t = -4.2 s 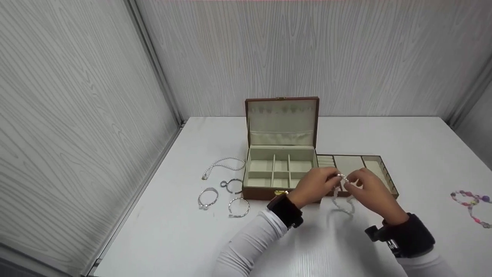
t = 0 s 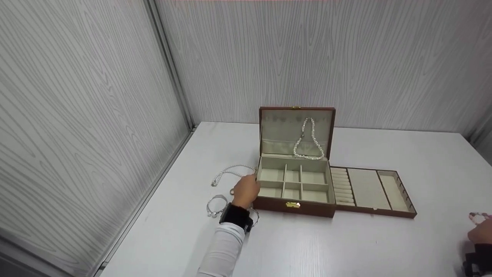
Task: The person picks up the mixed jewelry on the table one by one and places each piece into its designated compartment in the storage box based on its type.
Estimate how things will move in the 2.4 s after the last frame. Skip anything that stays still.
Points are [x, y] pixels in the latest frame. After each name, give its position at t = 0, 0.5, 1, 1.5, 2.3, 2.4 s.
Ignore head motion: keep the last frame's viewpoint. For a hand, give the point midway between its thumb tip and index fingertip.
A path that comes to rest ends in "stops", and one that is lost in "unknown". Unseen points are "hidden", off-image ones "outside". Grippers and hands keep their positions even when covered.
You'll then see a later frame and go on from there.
multicolored bead necklace: hidden hidden [443, 228] [400, 208] [335, 187] [332, 188]
left hand: [255, 180] [255, 179] [255, 181] [254, 181] [256, 172] [266, 163]

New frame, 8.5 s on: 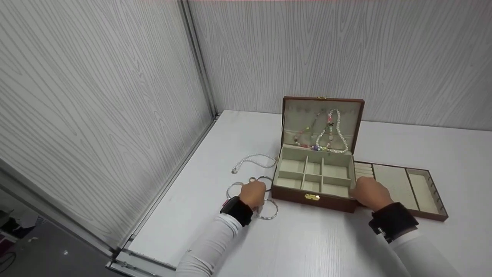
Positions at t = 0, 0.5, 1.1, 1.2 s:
thin silver bracelet: [268, 209] [272, 210] [286, 185] [288, 180]
left hand: [256, 195] [261, 198] [272, 176] [275, 172]
right hand: [353, 191] [353, 191] [340, 177] [328, 170]

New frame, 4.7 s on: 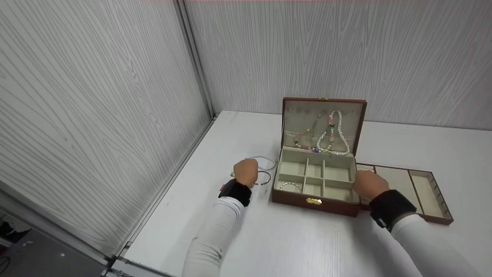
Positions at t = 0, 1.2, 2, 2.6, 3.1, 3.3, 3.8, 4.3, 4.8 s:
dark silver bangle: [262, 178] [332, 176] [337, 190] [340, 191] [336, 194] stops
white pearl necklace with pendant: [258, 162] [258, 162] [258, 162] [258, 162] [258, 162] [258, 162] [258, 162] [251, 163] [249, 166]
left hand: [250, 166] [317, 167] [326, 173] [326, 178] [322, 175] [302, 161] [255, 166] [260, 168] [257, 158]
right hand: [354, 183] [340, 176] [346, 185] [348, 178] [347, 183] [347, 178] [351, 177] stops

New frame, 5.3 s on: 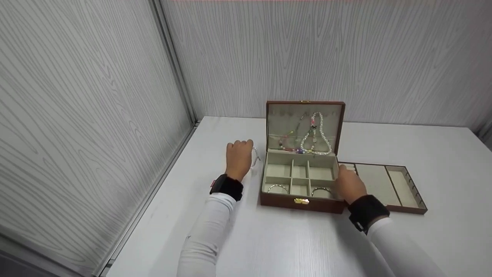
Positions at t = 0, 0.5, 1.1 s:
white pearl necklace with pendant: [254, 157] [260, 155] [268, 146]
left hand: [246, 144] [252, 127] [262, 116]

